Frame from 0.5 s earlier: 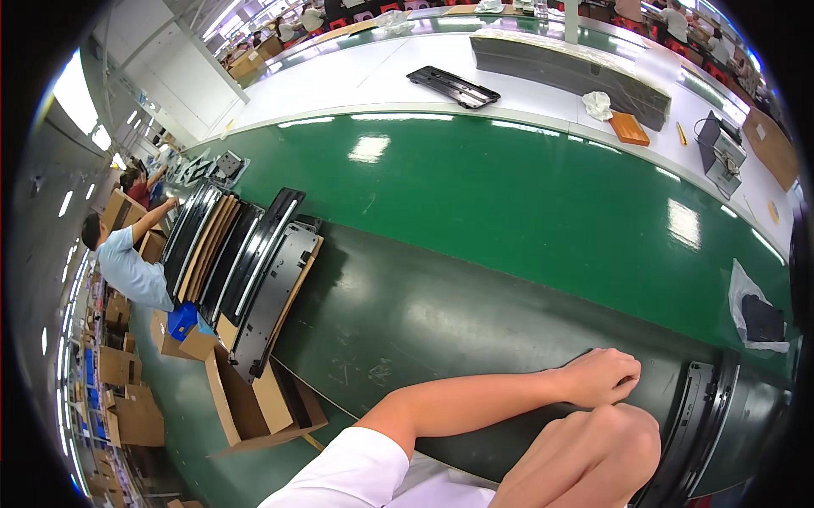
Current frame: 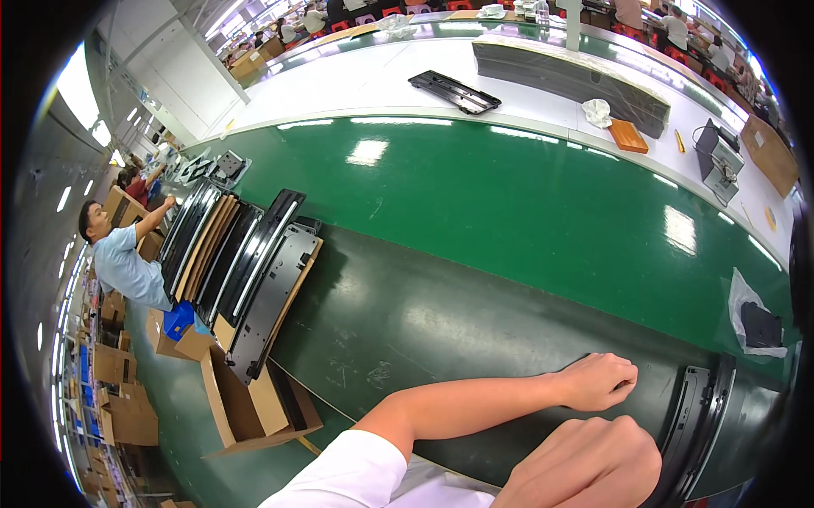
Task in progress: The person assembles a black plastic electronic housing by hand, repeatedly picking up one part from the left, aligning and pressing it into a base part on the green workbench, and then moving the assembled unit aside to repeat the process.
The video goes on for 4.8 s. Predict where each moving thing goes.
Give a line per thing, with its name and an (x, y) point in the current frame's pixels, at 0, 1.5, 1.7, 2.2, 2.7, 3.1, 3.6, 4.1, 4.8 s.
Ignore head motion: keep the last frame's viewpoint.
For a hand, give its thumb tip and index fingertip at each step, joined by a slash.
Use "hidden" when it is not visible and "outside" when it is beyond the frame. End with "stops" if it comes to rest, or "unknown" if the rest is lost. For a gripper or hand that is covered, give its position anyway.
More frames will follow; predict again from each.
right hand: outside outside outside outside outside outside outside outside/(610, 493) outside

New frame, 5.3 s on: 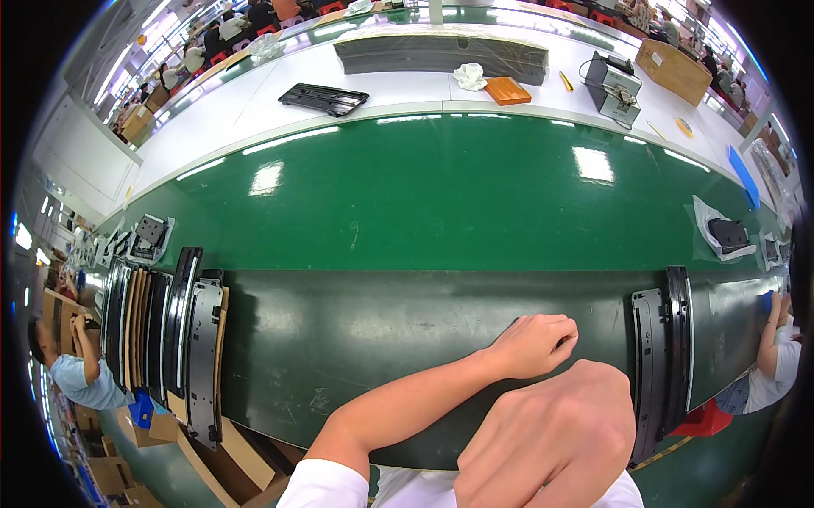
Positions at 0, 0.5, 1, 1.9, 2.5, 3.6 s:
right hand: outside outside outside outside/(520, 490) outside outside

